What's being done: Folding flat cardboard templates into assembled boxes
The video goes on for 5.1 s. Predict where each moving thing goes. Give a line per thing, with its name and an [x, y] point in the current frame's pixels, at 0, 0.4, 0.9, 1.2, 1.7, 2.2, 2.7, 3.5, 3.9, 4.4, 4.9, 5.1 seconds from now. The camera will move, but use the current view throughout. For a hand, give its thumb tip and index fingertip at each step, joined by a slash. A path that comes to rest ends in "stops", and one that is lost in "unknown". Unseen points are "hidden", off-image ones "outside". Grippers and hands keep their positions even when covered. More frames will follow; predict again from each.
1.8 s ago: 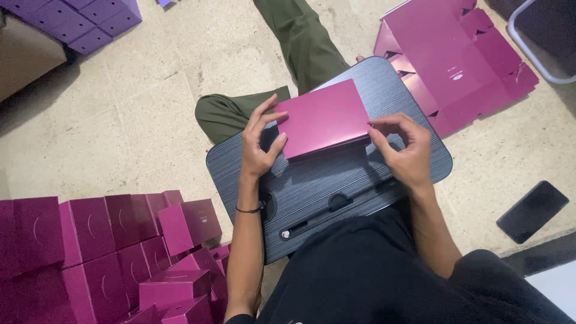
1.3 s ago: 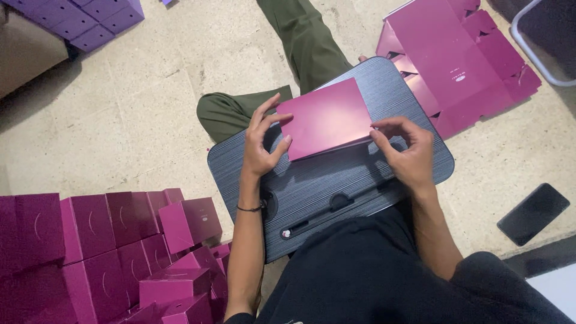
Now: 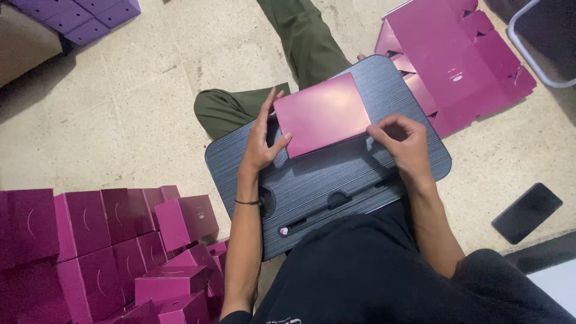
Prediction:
assembled magenta cardboard box: [321, 115] [326, 115] [328, 137] [330, 124] [165, 279] outside outside hidden hidden hidden hidden hidden
magenta and white cardboard box template: [455, 65] [455, 65] [455, 65] [455, 65] [455, 65] [455, 65] [455, 65] [455, 65] [455, 60] [454, 57] outside [376, 40]
left hand: [292, 137]/[274, 90] [293, 137]/[278, 95] [282, 151]/[273, 108] [259, 113]/[262, 91] [285, 109]/[280, 98] [285, 107]/[283, 100] [295, 112]/[294, 104] [301, 95]/[300, 89] [310, 94]/[310, 89] [314, 95]/[313, 90] [312, 93]/[312, 90] [281, 84]/[300, 80]
right hand: [365, 129]/[374, 131] [365, 138]/[377, 127] [358, 145]/[382, 146] [362, 144]/[362, 126] [253, 312]/[237, 220] outside [344, 185]/[333, 169] [467, 108]/[472, 117] [467, 107]/[471, 117] [472, 114]/[465, 115] [498, 45]/[492, 57] [445, 86]/[428, 89]

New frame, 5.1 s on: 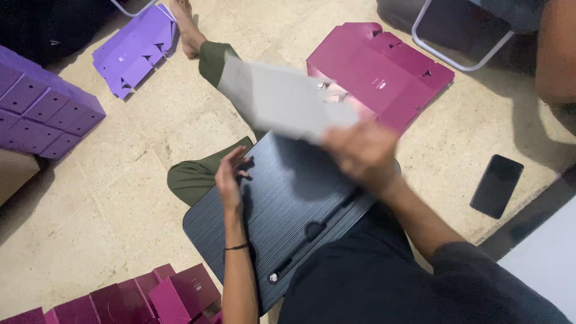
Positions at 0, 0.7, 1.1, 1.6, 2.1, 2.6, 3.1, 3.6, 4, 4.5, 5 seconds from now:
magenta and white cardboard box template: [288, 101] [285, 164] [295, 154] [253, 195] [249, 199] stops
left hand: [222, 159]/[241, 148] [203, 167]/[204, 155] [161, 198]/[158, 190] [291, 233]/[279, 198] [301, 213]/[287, 185] [312, 200]/[290, 180] [311, 154]/[293, 126] [298, 148]/[292, 128] stops
right hand: [343, 131]/[335, 134] [294, 207]/[288, 178] [284, 193]/[298, 157] [278, 256]/[270, 251] [327, 171]/[327, 168] [309, 183]/[310, 178] [309, 185]/[307, 158] [302, 148]/[311, 145] [297, 141]/[304, 140] [300, 144]/[308, 143] [302, 146]/[311, 147]

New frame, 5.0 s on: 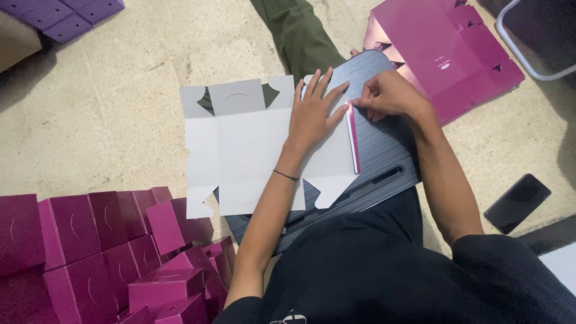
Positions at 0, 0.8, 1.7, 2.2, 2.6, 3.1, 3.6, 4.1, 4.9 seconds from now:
left hand: [348, 105]/[348, 83] [348, 105]/[349, 83] [349, 105]/[349, 83] [349, 105]/[337, 74] [316, 85]/[314, 72] [338, 102]/[339, 92] [344, 110]/[343, 97] [344, 105]/[337, 100] [333, 91]/[326, 106]
right hand: [356, 105]/[365, 110] [357, 123]/[364, 125] [358, 163]/[374, 166] [361, 179]/[374, 167] [354, 131]/[352, 115] [351, 122]/[350, 111] [352, 116]/[353, 100] [345, 101]/[347, 106] [354, 99]/[354, 109]

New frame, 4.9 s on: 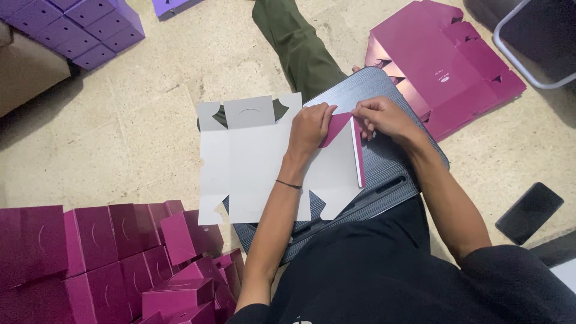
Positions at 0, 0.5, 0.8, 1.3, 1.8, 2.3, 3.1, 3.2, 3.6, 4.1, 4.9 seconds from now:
magenta and white cardboard box template: [277, 157] [278, 158] [273, 159] [269, 160] [267, 159] [268, 152] [288, 160] [294, 162] [286, 166] [282, 173] [304, 161]
left hand: [334, 106]/[328, 120] [333, 106]/[326, 118] [322, 101]/[321, 118] [313, 98]/[312, 116] [304, 95]/[304, 115] [333, 114]/[331, 102] [318, 182]/[336, 199] [333, 185]/[348, 206] [321, 184]/[341, 190] [315, 186]/[334, 188] [310, 184]/[318, 195]
right hand: [355, 113]/[355, 122] [354, 111]/[354, 128] [361, 163]/[359, 130] [348, 175]/[344, 171] [338, 167]/[350, 148] [341, 154]/[343, 178] [345, 175]/[355, 196] [337, 184]/[344, 203] [354, 169]/[351, 193] [360, 160]/[356, 187] [368, 166]/[372, 186]

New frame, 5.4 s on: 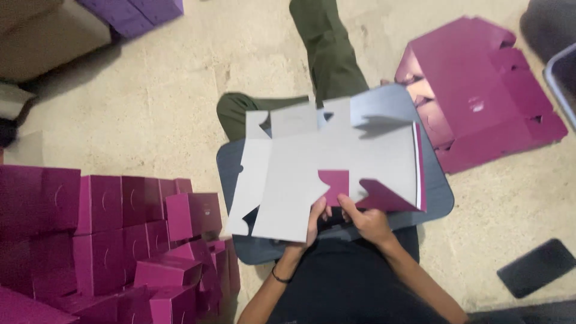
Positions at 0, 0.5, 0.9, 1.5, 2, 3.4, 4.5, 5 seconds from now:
magenta and white cardboard box template: [326, 171] [346, 160] [341, 159] [337, 160] [340, 158] [367, 141] [297, 175] [272, 168]
left hand: [325, 197]/[332, 215] [318, 196]/[324, 204] [305, 187]/[317, 200] [311, 184]/[324, 192] [312, 186]/[325, 190] [311, 190]/[317, 182] [297, 214]/[300, 233] [299, 194]/[312, 219]
right hand: [342, 201]/[344, 220] [361, 191]/[362, 198] [355, 196]/[350, 212] [336, 206]/[335, 209] [355, 188]/[338, 204] [325, 207]/[333, 210] [353, 204]/[341, 188] [341, 188]/[337, 180]

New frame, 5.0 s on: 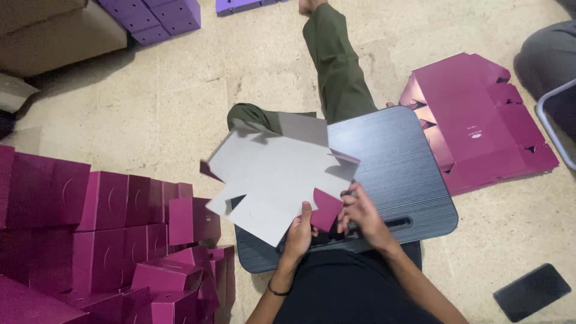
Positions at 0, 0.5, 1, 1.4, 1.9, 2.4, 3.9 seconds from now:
magenta and white cardboard box template: [281, 176] [282, 179] [281, 183] [301, 191] [300, 183] [307, 183] [344, 171]
left hand: [306, 203]/[317, 228] [331, 220]/[337, 237] [334, 215]/[338, 232] [317, 210]/[327, 228] [314, 205]/[329, 223] [319, 206]/[333, 227] [323, 208]/[324, 235]
right hand: [349, 199]/[344, 191] [343, 199]/[337, 203] [339, 205]/[340, 225] [379, 192]/[381, 209] [340, 214]/[344, 220] [331, 210]/[342, 228] [332, 211]/[332, 230]

